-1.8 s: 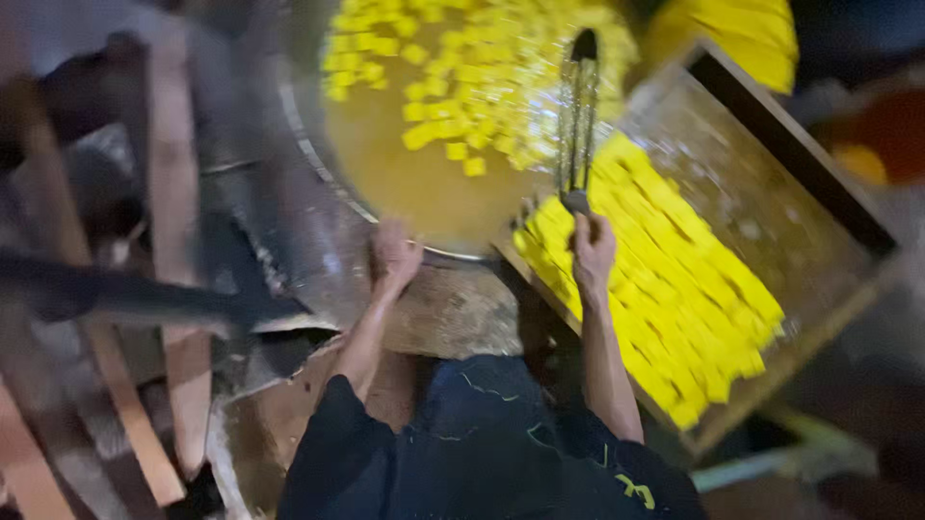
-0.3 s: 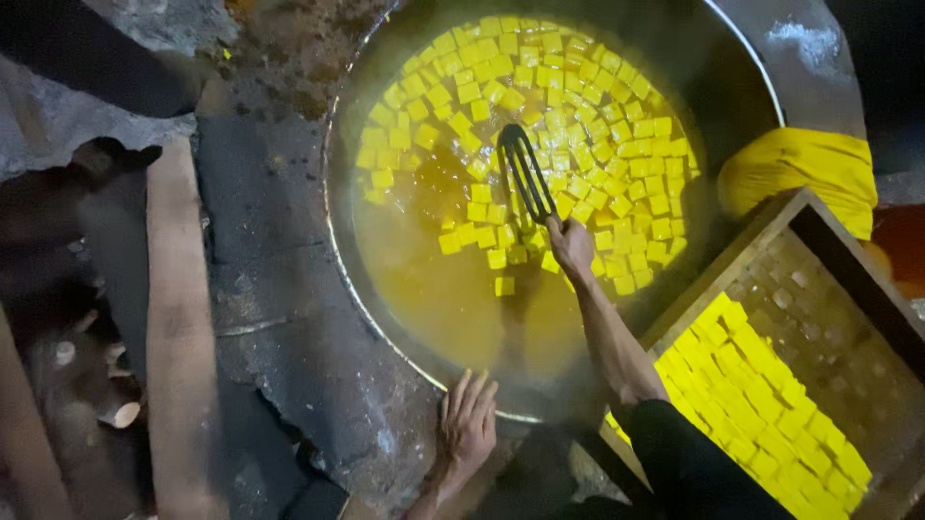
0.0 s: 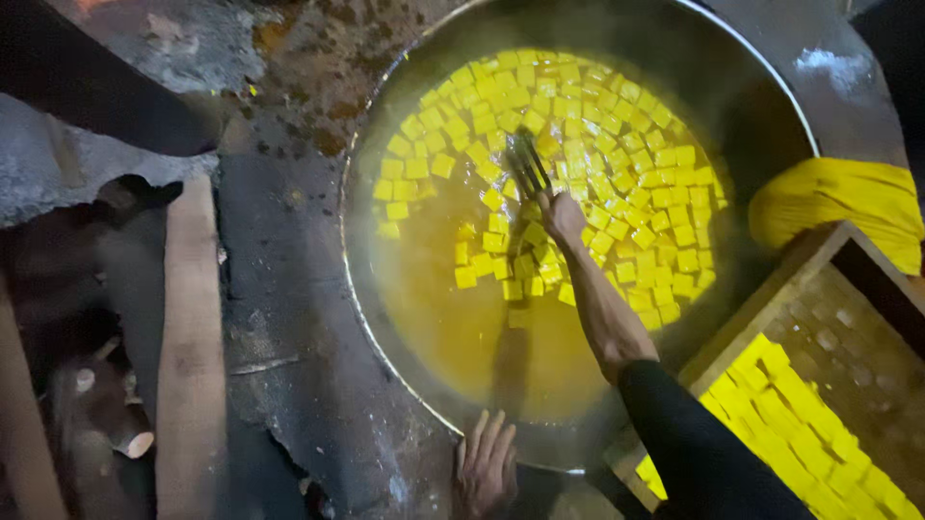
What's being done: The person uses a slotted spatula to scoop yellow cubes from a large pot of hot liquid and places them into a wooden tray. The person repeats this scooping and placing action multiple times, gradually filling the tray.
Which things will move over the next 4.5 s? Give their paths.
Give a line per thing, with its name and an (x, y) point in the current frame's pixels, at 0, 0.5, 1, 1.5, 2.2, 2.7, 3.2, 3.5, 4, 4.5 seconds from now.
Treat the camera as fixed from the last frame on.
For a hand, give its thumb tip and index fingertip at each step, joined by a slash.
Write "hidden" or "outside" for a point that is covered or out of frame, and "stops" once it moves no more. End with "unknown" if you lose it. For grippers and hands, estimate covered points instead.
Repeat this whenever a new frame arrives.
black slotted spatula: (530, 168) (510, 171) (572, 242) (611, 162) (783, 381) (801, 395) (613, 231) (524, 296) (520, 276) (492, 179)
scoop of yellow cubes: hidden (503, 126) (580, 254) (618, 142) (777, 354) (779, 378) hidden hidden hidden hidden
left hand: (508, 455)/(508, 430) (508, 452)/(505, 432) (508, 451)/(499, 434) (487, 445)/(478, 427) (562, 376)/(568, 363) (766, 343)/(787, 315) (499, 390)/(483, 359) (491, 419)/(465, 383) (505, 435)/(468, 389) (488, 438)/(456, 395)
right hand: (535, 187)/(552, 199) (523, 213)/(523, 226) (577, 278)/(586, 293) (603, 208)/(598, 215) (816, 435)/(833, 436) (825, 465)/(841, 464) (616, 321)/(603, 335) (536, 334)/(532, 356) (525, 295)/(528, 319) (510, 215)/(515, 233)

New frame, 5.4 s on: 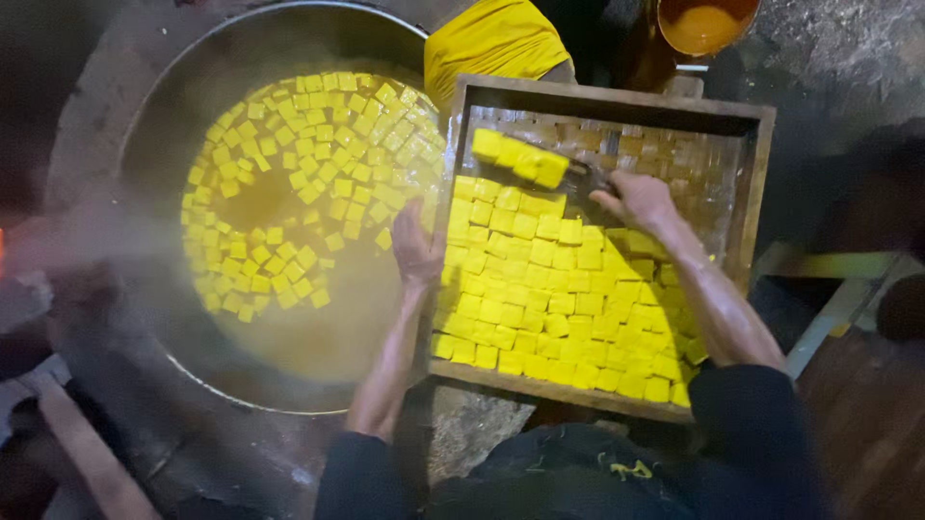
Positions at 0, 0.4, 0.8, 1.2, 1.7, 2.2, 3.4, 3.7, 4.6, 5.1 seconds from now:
black slotted spatula: (549, 166) (560, 175) (429, 100) (294, 253) (323, 208) (258, 271) (545, 156) (424, 95) (287, 229) (325, 218)
scoop of yellow cubes: hidden hidden hidden hidden hidden (232, 267) (496, 160) hidden hidden hidden
scoop of yellow cubes: hidden hidden hidden hidden hidden hidden hidden hidden (259, 236) (310, 208)
left hand: (441, 221)/(420, 197) (477, 162)/(483, 116) (359, 300)/(339, 281) (364, 360)/(336, 348) (372, 365)/(346, 353) (375, 367)/(346, 357) (445, 151)/(439, 129) (336, 320)/(315, 309) (373, 376)/(347, 367) (375, 390)/(357, 382)
right hand: (598, 202)/(615, 199) (609, 214)/(622, 209) (484, 183)/(489, 173) (331, 266)/(355, 274) (326, 207)/(353, 195) (302, 270)/(313, 268) (590, 188)/(603, 177) (477, 175)/(486, 166) (289, 234)/(307, 219) (381, 249)/(396, 244)

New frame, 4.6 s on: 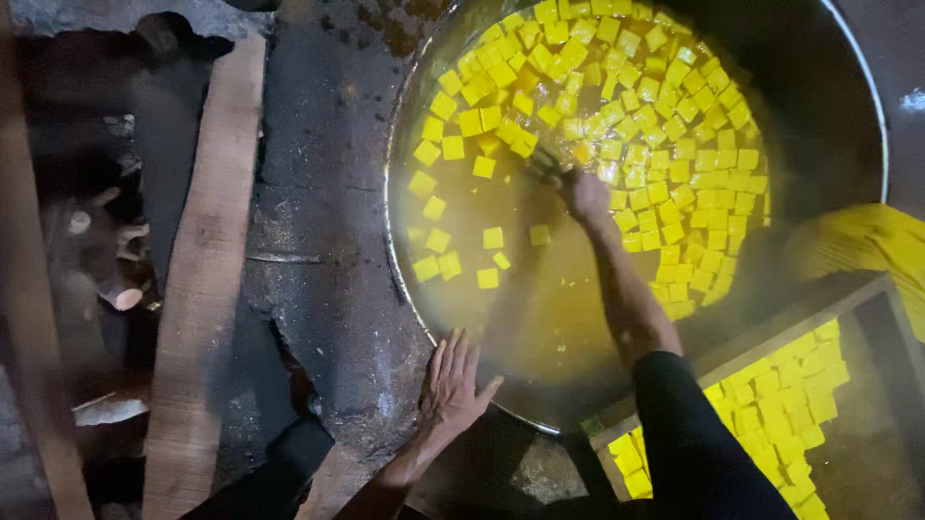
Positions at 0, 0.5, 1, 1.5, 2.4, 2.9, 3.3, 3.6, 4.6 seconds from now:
black slotted spatula: (543, 163) (626, 227) (844, 386) (855, 429) (776, 384) (547, 222) (562, 130) (513, 226) (683, 353)
scoop of yellow cubes: (513, 136) (644, 218) (877, 379) (880, 390) hidden hidden hidden hidden (852, 401)
scoop of yellow cubes: hidden hidden hidden hidden hidden hidden (574, 96) (519, 239) (685, 340)
left hand: (496, 381)/(474, 343) (463, 375)/(451, 350) (565, 331)/(570, 311) (837, 372)/(861, 364) (617, 400)/(624, 369) (457, 364)/(435, 325) (462, 371)/(441, 333) (464, 364)/(441, 328) (436, 364)/(423, 332)
right hand: (543, 173)/(565, 175) (635, 307)/(636, 307) (829, 448)/(854, 445) (823, 501)/(846, 495) (742, 442)/(722, 446) (550, 252)/(551, 267) (555, 191)/(552, 199) (533, 286)/(532, 299) (686, 437)/(691, 428)

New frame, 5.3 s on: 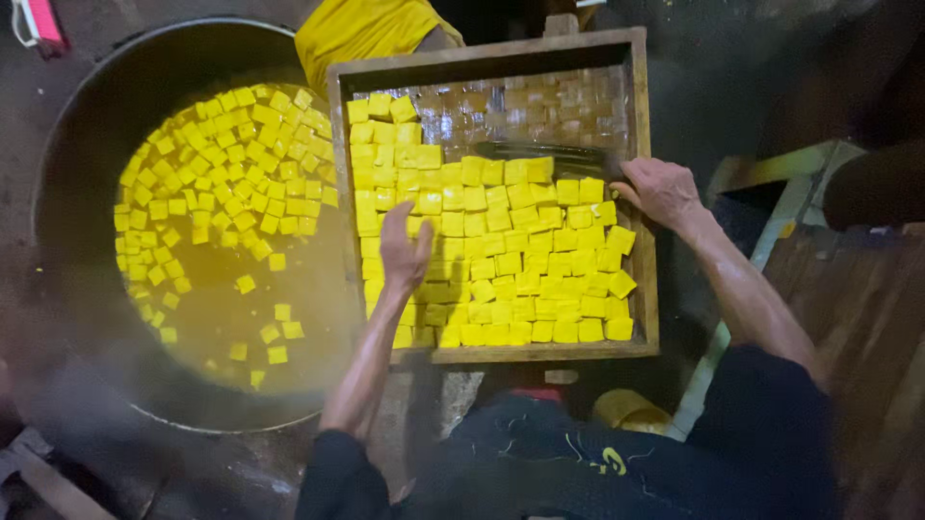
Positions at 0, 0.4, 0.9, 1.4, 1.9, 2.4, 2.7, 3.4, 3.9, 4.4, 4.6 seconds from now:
black slotted spatula: (561, 159) (591, 179) (277, 216) (307, 276) (186, 237) (468, 199) (651, 164) (761, 257) (767, 227) (269, 227) (315, 276)
scoop of yellow cubes: hidden hidden hidden hidden (169, 230) (451, 192) (620, 152) (615, 165) hidden hidden hidden
left hand: (428, 220)/(409, 201) (495, 188)/(488, 163) (308, 372)/(284, 368) (351, 385)/(325, 378) (353, 392)/(330, 388) (319, 403)/(301, 400) (388, 331)/(368, 323) (633, 164)/(626, 128) (604, 222)/(597, 211) (340, 377)/(306, 374) (351, 376)/(318, 372)
right hand: (610, 186)/(627, 174) (655, 216)/(668, 205) (344, 265)/(352, 267) (327, 295)/(349, 302) (223, 257)/(245, 258) (533, 236)/(546, 235) (711, 199)/(731, 189) (786, 320)/(787, 326) (772, 290)/(767, 301) (327, 265)/(340, 277) (318, 289)/(345, 282)

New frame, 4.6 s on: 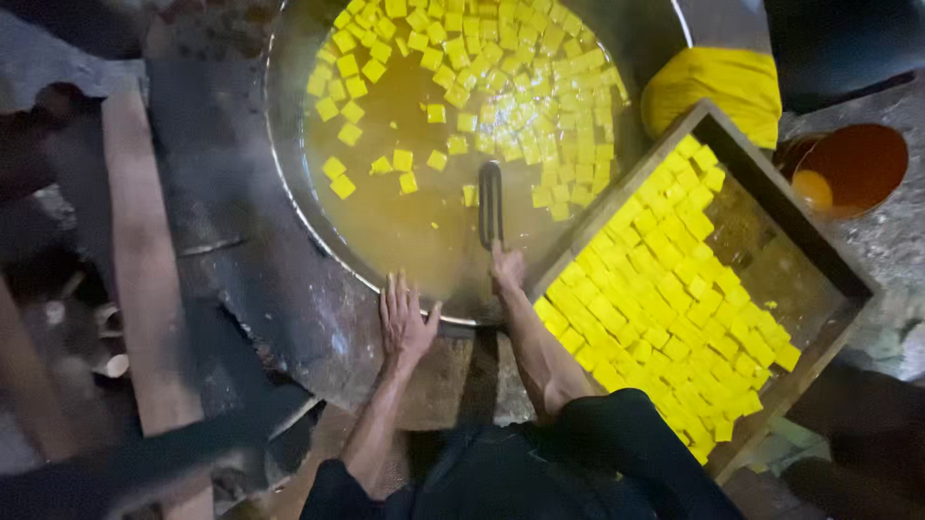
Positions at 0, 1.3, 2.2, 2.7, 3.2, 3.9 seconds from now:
black slotted spatula: (491, 207) (482, 81) (747, 273) (731, 181) (476, 150) (450, 90)
scoop of yellow cubes: hidden (472, 38) (715, 262) hidden hidden hidden
left hand: (438, 300)/(412, 272) (421, 324)/(401, 299) (491, 335)/(482, 318) (439, 314)/(422, 298) (442, 310)/(413, 284) (448, 330)/(422, 308)
right hand: (489, 219)/(502, 231) (519, 159)/(517, 166) (758, 319)/(773, 321) (727, 265)/(728, 263) (488, 174)/(492, 188) (473, 103)/(486, 106)

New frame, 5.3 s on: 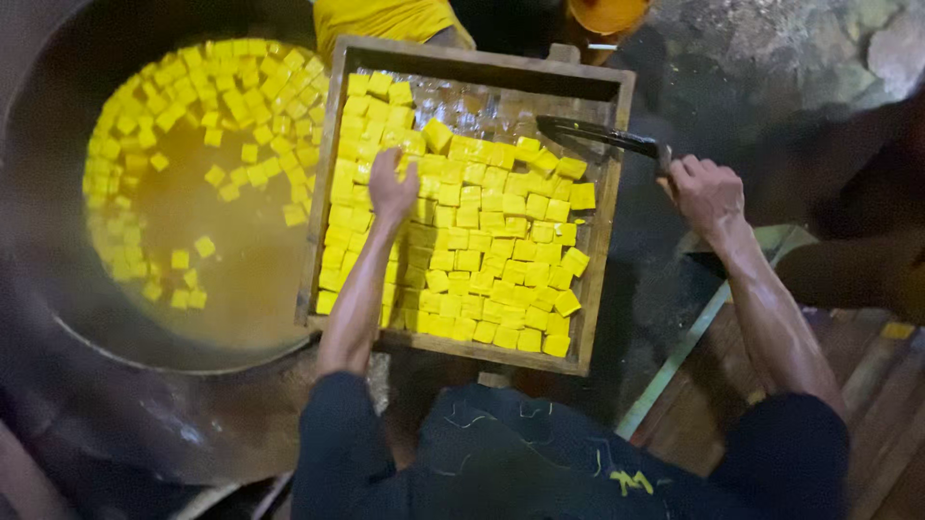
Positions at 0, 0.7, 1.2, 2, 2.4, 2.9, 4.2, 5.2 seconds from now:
black slotted spatula: (607, 139) (648, 143) (626, 162) (464, 63) (241, 203) (218, 158) (505, 117) (231, 119)
scoop of yellow cubes: (549, 159) (555, 161) (565, 176) hidden hidden hidden hidden hidden
scoop of yellow cubes: hidden hidden hidden hidden hidden (200, 142) (455, 122) hidden
left hand: (417, 153)/(402, 136) (532, 171)/(552, 137) (569, 143)/(572, 137) (259, 338)/(237, 334) (283, 331)/(252, 328) (300, 347)/(283, 345) (347, 221)/(331, 205) (249, 326)/(219, 321)
right hand: (653, 186)/(677, 180) (700, 201)/(727, 196) (694, 199)/(705, 186) (519, 119)/(540, 107) (275, 220)/(297, 230) (217, 180)/(239, 178) (550, 151)/(566, 137) (314, 186)/(313, 177)

